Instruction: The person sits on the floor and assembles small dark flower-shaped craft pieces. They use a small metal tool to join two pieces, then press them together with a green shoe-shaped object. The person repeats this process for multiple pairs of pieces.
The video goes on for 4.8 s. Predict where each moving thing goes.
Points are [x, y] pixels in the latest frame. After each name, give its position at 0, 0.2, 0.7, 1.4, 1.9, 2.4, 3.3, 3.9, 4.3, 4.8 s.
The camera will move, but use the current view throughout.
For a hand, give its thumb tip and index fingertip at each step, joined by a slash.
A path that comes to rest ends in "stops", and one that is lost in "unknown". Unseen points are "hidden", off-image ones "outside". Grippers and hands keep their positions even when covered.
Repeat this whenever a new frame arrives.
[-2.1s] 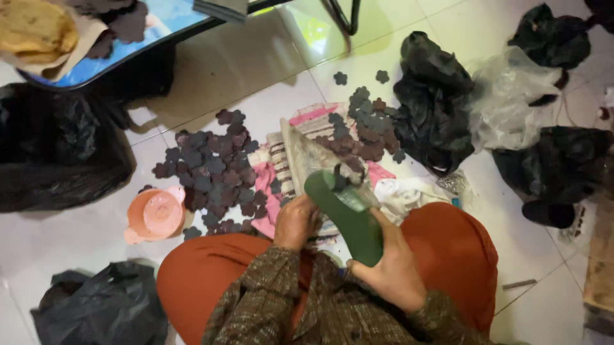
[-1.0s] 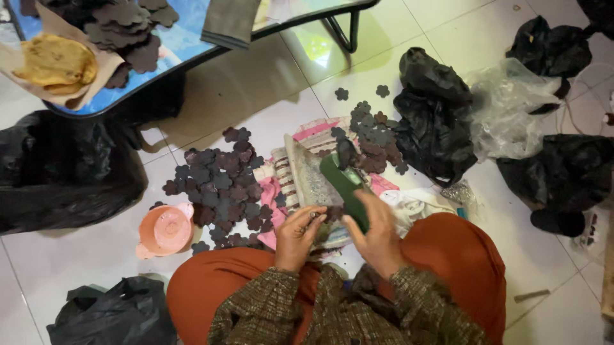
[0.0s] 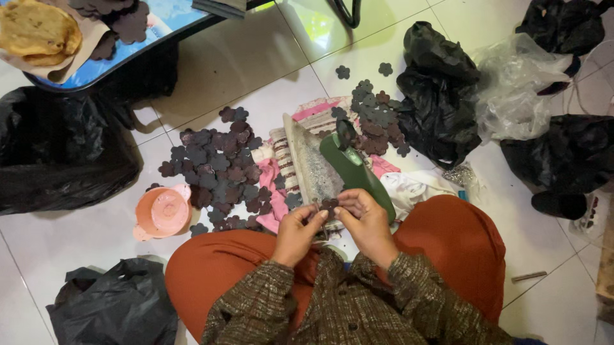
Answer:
thin metal punch: [311, 213] [309, 211] hidden hidden hidden [297, 199] [266, 195] [292, 195] [296, 193] [299, 194]
left hand: [325, 214]/[324, 214] [322, 211]/[323, 215] [326, 217]/[321, 211] [322, 213]/[317, 216] [320, 212]/[317, 213] [308, 206]/[308, 199] [259, 189]/[264, 181] [286, 190]/[291, 182] [309, 193]/[308, 184] [308, 198]/[309, 191]
right hand: [336, 211]/[339, 198] [334, 213]/[335, 205] [336, 214]/[341, 209] [331, 212]/[331, 207] [339, 207]/[342, 203] [362, 183]/[364, 171] [351, 195]/[353, 194] [340, 202]/[343, 192] [362, 184]/[370, 166] [359, 185]/[368, 167]

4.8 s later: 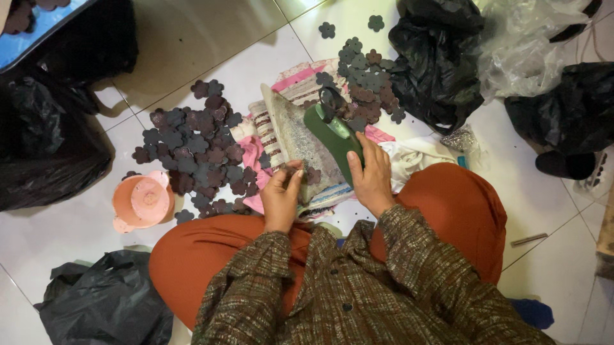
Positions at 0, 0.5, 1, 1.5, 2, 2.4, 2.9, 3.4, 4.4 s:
thin metal punch: [290, 168] [300, 172] [265, 164] [156, 187] [170, 184] [226, 173] [265, 169] [235, 163] [228, 166]
handful of dark flower-shaped pieces: hidden hidden hidden hidden [235, 136] [243, 125] [250, 121] [270, 127] [271, 160]
left hand: [299, 172]/[300, 164] [305, 176]/[306, 165] [274, 167]/[272, 156] [153, 182]/[150, 174] [170, 180]/[164, 172] [231, 162]/[230, 153] [268, 174]/[271, 170] [240, 163]/[242, 160] [236, 165]/[234, 159]
right hand: [352, 154]/[361, 134] [350, 154]/[360, 134] [328, 175]/[314, 156] [333, 182]/[323, 170] [283, 188]/[274, 168] [255, 122]/[247, 114] [252, 139]/[261, 107] [276, 138]/[278, 123] [291, 171]/[293, 158]

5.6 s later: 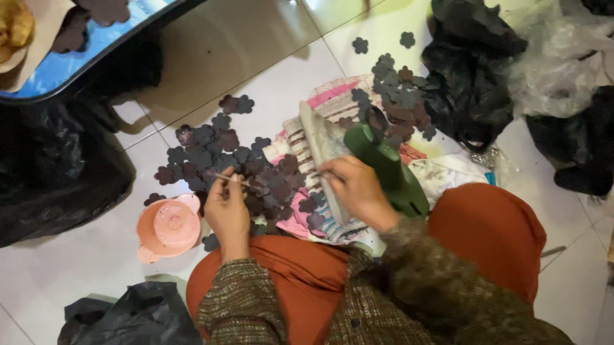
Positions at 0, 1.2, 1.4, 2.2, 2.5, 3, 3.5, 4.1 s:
green shoe last: [386, 171] [375, 167] [375, 166] [361, 161] [362, 161] [471, 202] [382, 201] [387, 212]
thin metal punch: [230, 179] [295, 181] [296, 182] [320, 193] [323, 191] [333, 184] hidden hidden
left hand: [234, 178]/[232, 170] [304, 187]/[302, 174] [305, 188]/[303, 175] [324, 195]/[324, 186] [329, 192]/[327, 186] [330, 188]/[330, 184] [326, 194]/[332, 185] [334, 196]/[332, 189]
right hand: [327, 175]/[327, 166] [380, 194]/[380, 186] [378, 194]/[379, 186] [345, 201]/[376, 152] [345, 199]/[375, 150] [411, 257]/[415, 218] [381, 238]/[403, 185] [378, 240]/[399, 184]

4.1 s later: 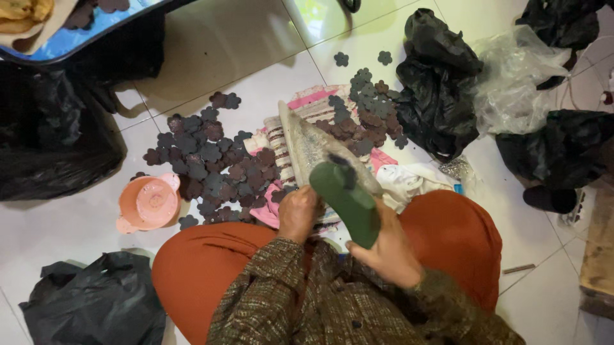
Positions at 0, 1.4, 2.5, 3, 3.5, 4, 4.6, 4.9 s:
green shoe last: [348, 203] [338, 156] [347, 164] stops
thin metal punch: hidden [317, 188] [215, 183] [218, 178] [232, 178] [244, 176] [291, 189] [289, 188]
dark flower-shaped piece: [324, 189] [324, 189] [339, 178] hidden hidden hidden hidden hidden
dark flower-shaped piece: hidden hidden hidden hidden hidden [326, 184] [318, 191] [316, 193]
left hand: [319, 202]/[317, 194] [319, 190]/[320, 183] [225, 178]/[224, 170] [215, 173]/[218, 165] [230, 174]/[233, 166] [246, 172]/[245, 165] [303, 191]/[305, 186] [300, 191]/[302, 186]
right hand: [351, 242]/[375, 190] [335, 194]/[361, 152] [351, 187]/[350, 168] [294, 186]/[293, 180] [276, 170]/[272, 152] [332, 186]/[329, 175] [339, 200]/[331, 188] [336, 211]/[328, 196]

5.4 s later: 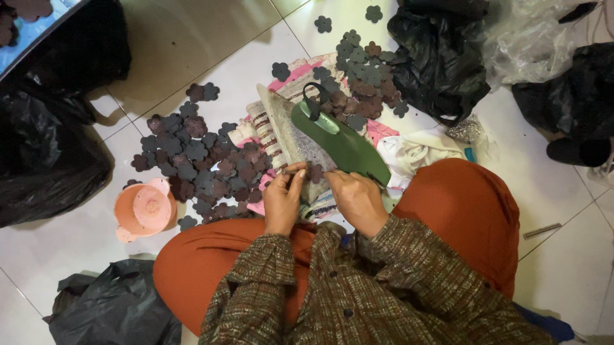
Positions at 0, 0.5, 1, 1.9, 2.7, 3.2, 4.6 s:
green shoe last: [341, 144] [341, 144] [329, 136] [346, 186] [347, 187] [341, 179] [350, 148]
thin metal punch: [291, 171] [291, 171] [311, 173] hidden hidden hidden [174, 175]
dark flower-shaped piece: [316, 172] [316, 172] [317, 173] hidden hidden hidden [365, 132]
left hand: [302, 173]/[304, 166] [303, 173]/[304, 166] [314, 175]/[313, 168] [311, 182]/[312, 180] [318, 182]/[319, 170] [314, 178]/[315, 175] [184, 166]/[184, 154]
right hand: [340, 187]/[328, 174] [339, 185]/[328, 173] [329, 171]/[356, 128] [359, 228]/[380, 176] [363, 232]/[380, 181] [358, 221]/[373, 169] [376, 135]/[379, 111]

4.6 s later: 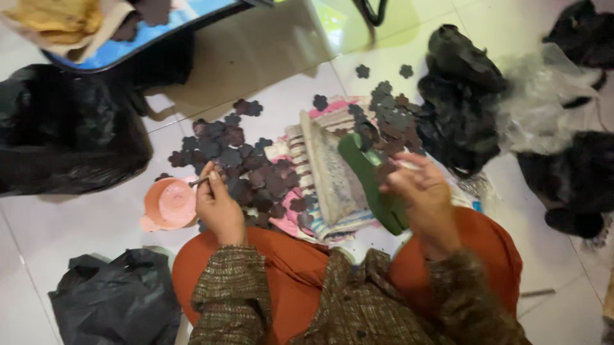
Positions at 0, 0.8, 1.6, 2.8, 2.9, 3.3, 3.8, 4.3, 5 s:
green shoe last: [371, 182] [371, 182] [371, 182] [371, 182] [371, 182] [361, 176] [390, 223] [359, 220] [375, 210]
thin metal punch: [201, 180] [247, 181] [273, 174] [315, 202] [318, 204] [327, 206] hidden hidden hidden
dark flower-shaped piece: hidden hidden [349, 207] [330, 207] [332, 206] [332, 206] hidden hidden hidden
left hand: [212, 174]/[213, 162] [252, 178]/[260, 173] [276, 173]/[277, 167] [319, 206]/[320, 203] [324, 208]/[324, 203] [325, 210]/[332, 202] [324, 212]/[328, 205] [328, 207]/[330, 200] [342, 199]/[342, 195]
right hand: [397, 176]/[401, 156] [286, 179]/[284, 171] [356, 207]/[359, 199] [333, 228]/[337, 220] [341, 214]/[350, 203] [354, 220]/[381, 170] [362, 275]/[369, 237] [361, 262]/[381, 210] [379, 266]/[401, 224]

